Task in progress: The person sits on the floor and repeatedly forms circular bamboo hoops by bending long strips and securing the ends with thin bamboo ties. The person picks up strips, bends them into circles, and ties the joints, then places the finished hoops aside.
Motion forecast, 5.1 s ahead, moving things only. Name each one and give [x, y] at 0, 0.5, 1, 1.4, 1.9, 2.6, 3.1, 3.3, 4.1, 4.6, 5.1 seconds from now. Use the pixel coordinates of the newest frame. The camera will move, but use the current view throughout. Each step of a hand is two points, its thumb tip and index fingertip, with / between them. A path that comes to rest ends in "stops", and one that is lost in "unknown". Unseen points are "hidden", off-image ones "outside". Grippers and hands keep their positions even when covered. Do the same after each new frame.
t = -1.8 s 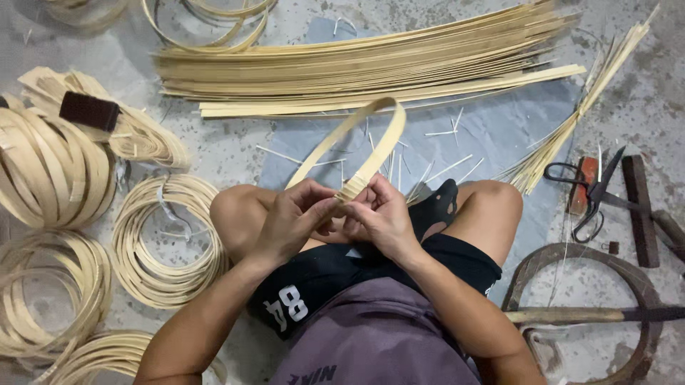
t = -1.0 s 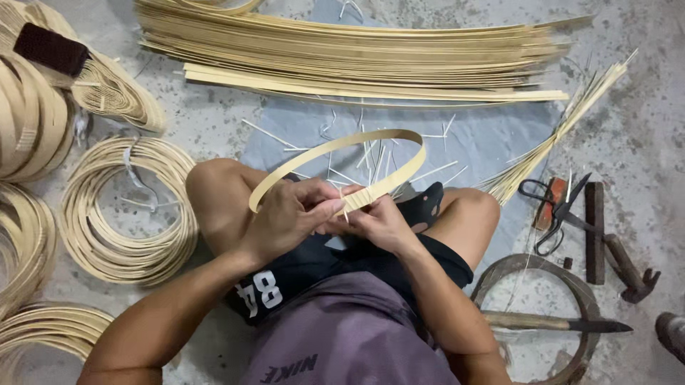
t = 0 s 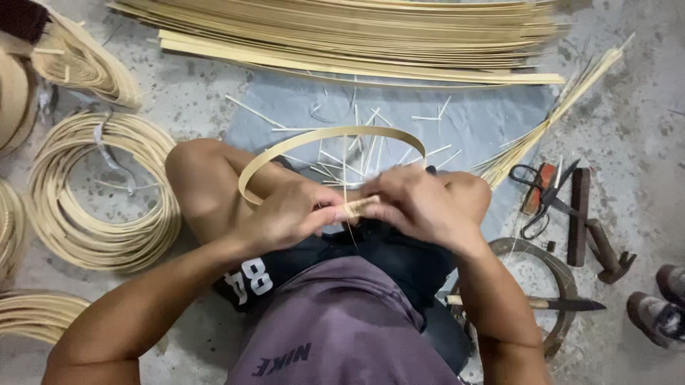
bamboo hoop: [333, 171] [334, 96] [310, 118] [344, 96] [386, 181] [348, 167] [333, 169] [362, 100] [348, 92] [363, 62] [375, 59]
thin bamboo tie: [349, 205] [355, 168] [345, 176] [366, 186] [367, 206] hidden hidden hidden hidden hidden hidden
left hand: [342, 214]/[339, 219] [337, 162]/[338, 153] [339, 142]/[348, 142] [341, 147]/[352, 151] [360, 168]/[376, 152] [320, 90]/[296, 98] [314, 78]/[294, 69] [276, 78]/[274, 53] [248, 101]/[238, 63] [276, 96]/[262, 54] [296, 137]/[273, 100]
right hand: [363, 198]/[365, 178] [373, 169]/[374, 156] [358, 188]/[357, 179] [397, 179]/[395, 159] [374, 243]/[376, 234] [451, 149]/[449, 121] [429, 167]/[431, 139] [452, 143]/[459, 118] [444, 83]/[465, 37] [467, 96]/[488, 70] [472, 118]/[484, 104]

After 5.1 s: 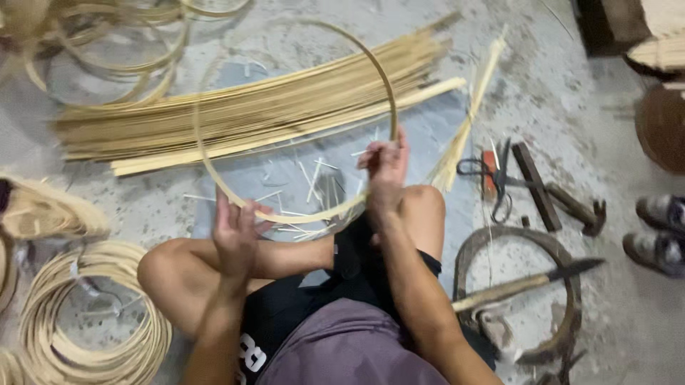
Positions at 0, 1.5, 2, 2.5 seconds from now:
bamboo hoop: [296, 120] [315, 160] hidden hidden
left hand: [250, 206]/[224, 181] [240, 196]/[232, 171] [200, 101]/[204, 99] [223, 139]/[237, 141]
right hand: [398, 137]/[407, 121] [407, 153]/[405, 138] [418, 164]/[409, 156] [438, 192]/[427, 181]

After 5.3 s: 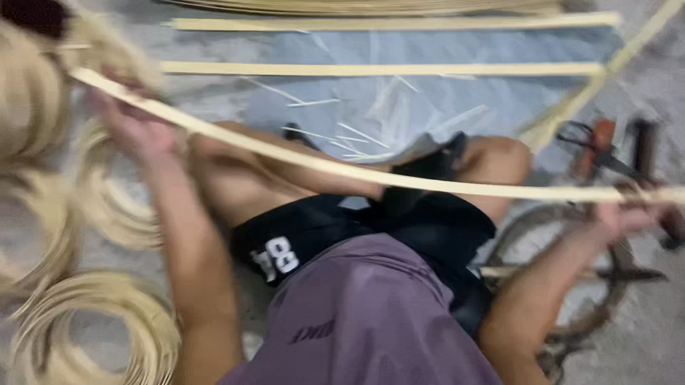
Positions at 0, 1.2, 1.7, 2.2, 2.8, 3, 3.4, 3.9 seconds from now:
flat bamboo strip: [359, 174] [398, 202] [399, 204] [402, 207] [396, 212] [394, 210] [399, 211] [404, 207]
left hand: [105, 91]/[104, 75] [402, 191]/[407, 176] [407, 200]/[417, 181] [394, 203]/[414, 187] [383, 199]/[400, 184] [382, 198]/[396, 183] [382, 196]/[397, 181] [393, 192]/[407, 176]

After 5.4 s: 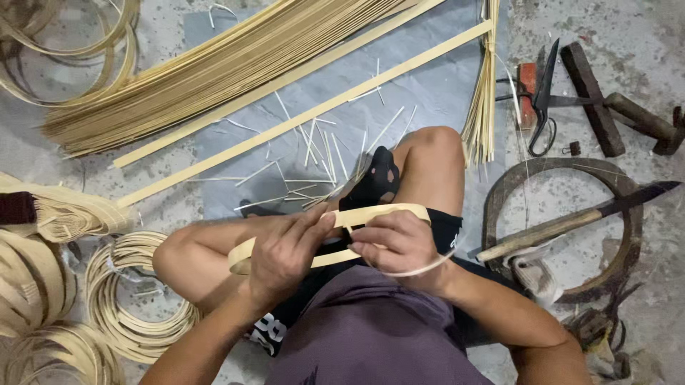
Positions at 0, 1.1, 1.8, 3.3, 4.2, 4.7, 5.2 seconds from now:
thin bamboo tie: [412, 272] [345, 218] [342, 233] [327, 218] [326, 280] [340, 246] [335, 206]
left hand: [316, 236]/[326, 210] [325, 243]/[334, 221] [319, 241]/[332, 217] [331, 218]/[336, 218] [330, 226]/[320, 205] [332, 220]/[337, 214] [333, 224]/[340, 205]
right hand: [359, 249]/[359, 243] [348, 211]/[346, 207] [369, 262]/[348, 251] [358, 231]/[341, 223] [327, 227]/[319, 216] [355, 237]/[340, 232] [339, 195]/[340, 190]

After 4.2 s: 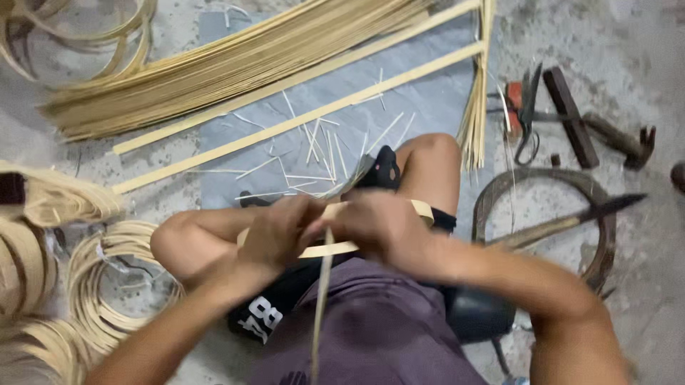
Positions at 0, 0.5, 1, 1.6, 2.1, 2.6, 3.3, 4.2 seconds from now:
flat bamboo strip: [335, 229] [329, 231] [331, 227] [333, 221] [318, 200] [260, 135] [265, 135] [266, 177]
thin bamboo tie: [324, 273] [337, 243] [336, 203] [319, 172] [271, 171] [270, 179] [284, 178] [296, 214]
left hand: [326, 225]/[318, 204] [329, 219]/[333, 215] [330, 223]/[337, 206] [323, 215]/[318, 188] [252, 147]/[263, 142] [250, 178]/[259, 168] [268, 193]/[271, 189] [285, 220]/[293, 224]
right hand: [328, 222]/[322, 211] [352, 235]/[338, 229] [342, 193]/[343, 189] [317, 171]/[327, 173] [303, 197]/[281, 189] [288, 189]/[284, 164] [292, 188]/[293, 165] [314, 212]/[314, 210]

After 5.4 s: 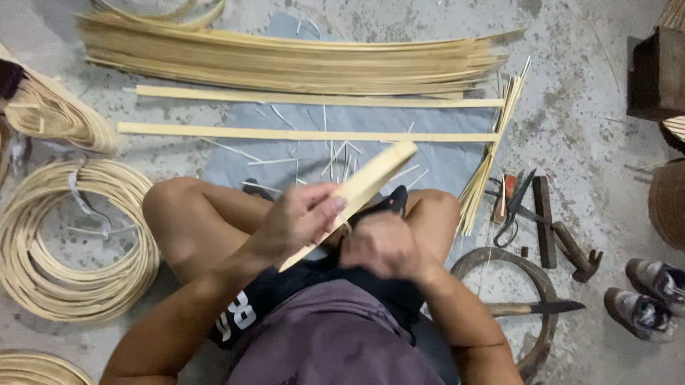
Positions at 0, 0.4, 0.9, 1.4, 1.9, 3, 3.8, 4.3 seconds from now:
flat bamboo strip: [348, 203] [330, 206] [299, 202] [331, 180] [342, 169] [315, 125] hidden hidden
left hand: [338, 198]/[344, 210] [270, 157]/[286, 156] [296, 113]/[272, 111] [241, 151]/[245, 121] [249, 148]/[241, 116] [229, 162]/[219, 119] [250, 98]/[255, 95] [264, 134]/[288, 155]
right hand: [352, 232]/[356, 229] [414, 163]/[419, 137] [377, 205]/[376, 176] [370, 142]/[401, 114] [365, 95]/[391, 59] [405, 138]/[401, 114] [401, 161]/[395, 154] [402, 180]/[395, 173]

